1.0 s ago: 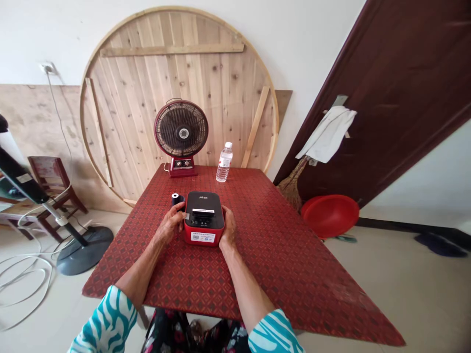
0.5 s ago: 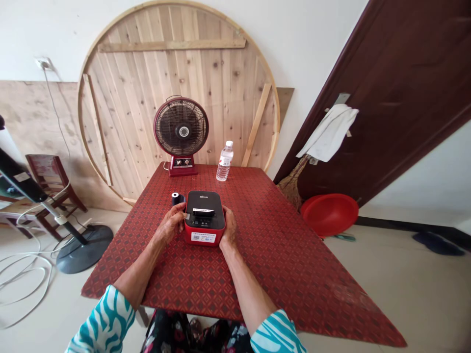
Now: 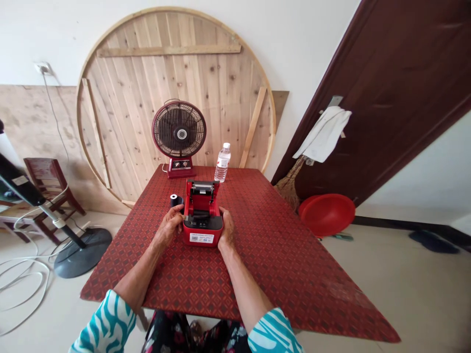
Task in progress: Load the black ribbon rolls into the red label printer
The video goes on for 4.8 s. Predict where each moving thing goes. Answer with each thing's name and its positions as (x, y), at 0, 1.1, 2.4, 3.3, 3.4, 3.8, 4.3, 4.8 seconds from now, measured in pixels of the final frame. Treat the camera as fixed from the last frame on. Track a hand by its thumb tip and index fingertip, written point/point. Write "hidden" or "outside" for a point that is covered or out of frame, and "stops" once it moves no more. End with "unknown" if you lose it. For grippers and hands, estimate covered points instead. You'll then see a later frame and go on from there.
thick black ribbon roll: (176, 201) (176, 201) (176, 201) (162, 197) (165, 201) (203, 204) (199, 209) (202, 212)
thin black ribbon roll with loose tail: (201, 214) (203, 210) (171, 212) (172, 214) (172, 214) hidden hidden hidden
left hand: (185, 216)/(184, 207) (199, 207)/(205, 201) (172, 212)/(169, 204) (165, 194)/(168, 188) (169, 196)/(174, 190) (204, 208)/(208, 203) (190, 209)/(205, 208) (202, 204)/(204, 209)

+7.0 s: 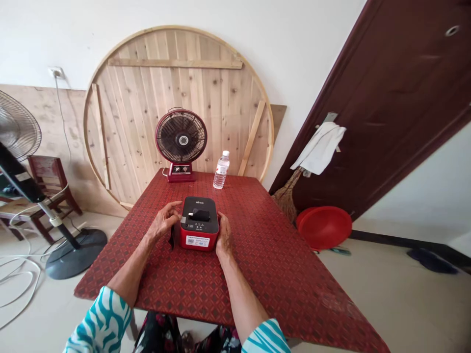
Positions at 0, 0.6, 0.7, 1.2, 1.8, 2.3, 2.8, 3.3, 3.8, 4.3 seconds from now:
thick black ribbon roll: hidden hidden hidden hidden (201, 210) (198, 214) (198, 214) (199, 212) (164, 191) (170, 204)
left hand: (181, 216)/(182, 203) (184, 218)/(183, 203) (185, 219)/(184, 204) (185, 220)/(181, 206) (186, 220)/(184, 205) (196, 211)/(200, 212) (196, 215)/(202, 215) (198, 216)/(205, 214) (164, 191)/(161, 183) (168, 207)/(168, 200)

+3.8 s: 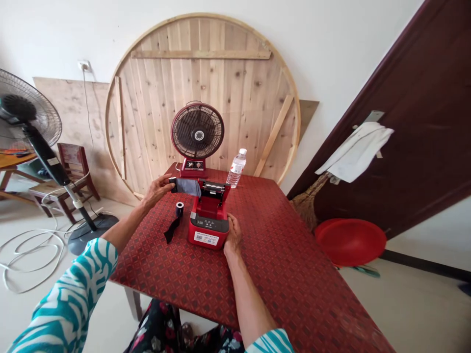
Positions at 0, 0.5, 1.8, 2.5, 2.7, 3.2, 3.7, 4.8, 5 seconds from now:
thick black ribbon roll: (175, 184) (180, 197) stops
thin black ribbon roll with loose tail: (180, 209) (180, 209) (206, 206) (210, 213) hidden hidden hidden hidden hidden
left hand: (176, 184)/(173, 176) (178, 200)/(178, 194) (206, 209)/(210, 203) (207, 204)/(210, 209) (203, 213)/(209, 215) (201, 218)/(208, 218) (195, 215)/(199, 203) (191, 210)/(191, 199) (192, 212)/(191, 200)
right hand: (229, 218)/(224, 214) (228, 218)/(224, 214) (227, 217)/(223, 212) (227, 217)/(223, 212) (228, 217)/(223, 213) (237, 189)/(231, 185) (236, 213)/(225, 212) unknown

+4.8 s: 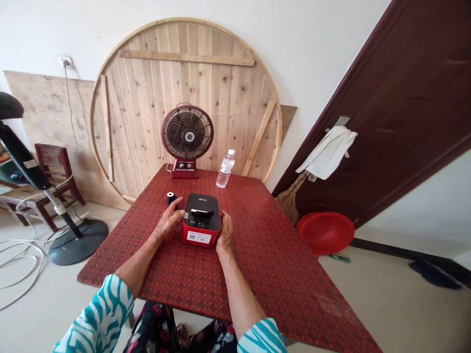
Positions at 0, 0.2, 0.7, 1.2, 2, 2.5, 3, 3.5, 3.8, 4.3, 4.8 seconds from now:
thick black ribbon roll: (171, 198) (171, 198) (171, 198) (171, 198) (171, 198) (171, 198) (171, 198) (171, 198) (171, 198) (169, 191) (202, 206)
thin black ribbon roll with loose tail: hidden hidden hidden (200, 214) (202, 211) (203, 210) (173, 192) (167, 205) stops
left hand: (185, 210)/(183, 200) (185, 212)/(183, 201) (186, 215)/(185, 204) (186, 215)/(186, 204) (199, 215)/(208, 214) (200, 214)/(207, 213) (174, 195)/(172, 184) (168, 204)/(166, 199) (167, 199)/(168, 191) (170, 194)/(169, 187) (200, 210)/(205, 204)

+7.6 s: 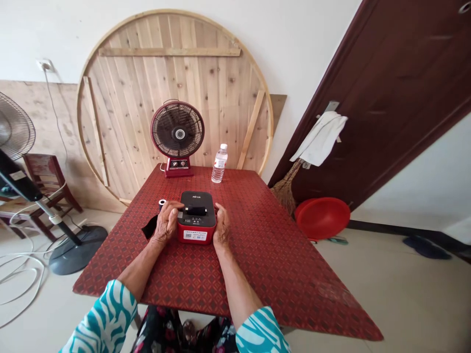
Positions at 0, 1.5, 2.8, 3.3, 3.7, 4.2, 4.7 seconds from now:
thick black ribbon roll: hidden (197, 210) (197, 207) (197, 206) (175, 185) (172, 199) (170, 199)
left hand: (175, 209)/(183, 207) (179, 215)/(180, 202) (193, 211)/(199, 211) (194, 211)/(200, 210) (174, 187)/(176, 179) (168, 201)/(169, 195) (159, 203)/(160, 198)

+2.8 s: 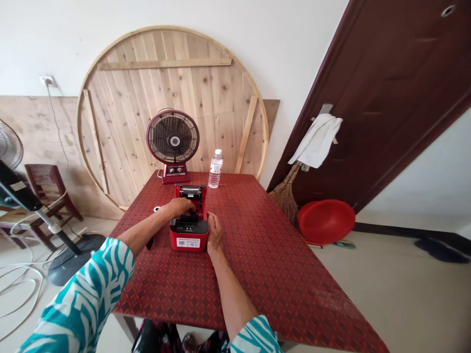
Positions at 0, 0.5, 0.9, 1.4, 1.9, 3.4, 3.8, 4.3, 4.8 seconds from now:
thick black ribbon roll: (191, 214) (190, 213) (167, 192) (166, 205) (163, 206) (163, 206) (163, 206) (163, 206) hidden
thin black ribbon roll with loose tail: (157, 210) (157, 210) (157, 210) (157, 210) (157, 210) (188, 219) stops
left hand: (187, 217)/(194, 217) (188, 217)/(194, 216) (167, 194)/(170, 185) (164, 208)/(165, 202) (154, 210)/(155, 205) (188, 217)/(193, 216) (170, 211)/(173, 209) (171, 213)/(176, 212) (169, 203)/(171, 197)

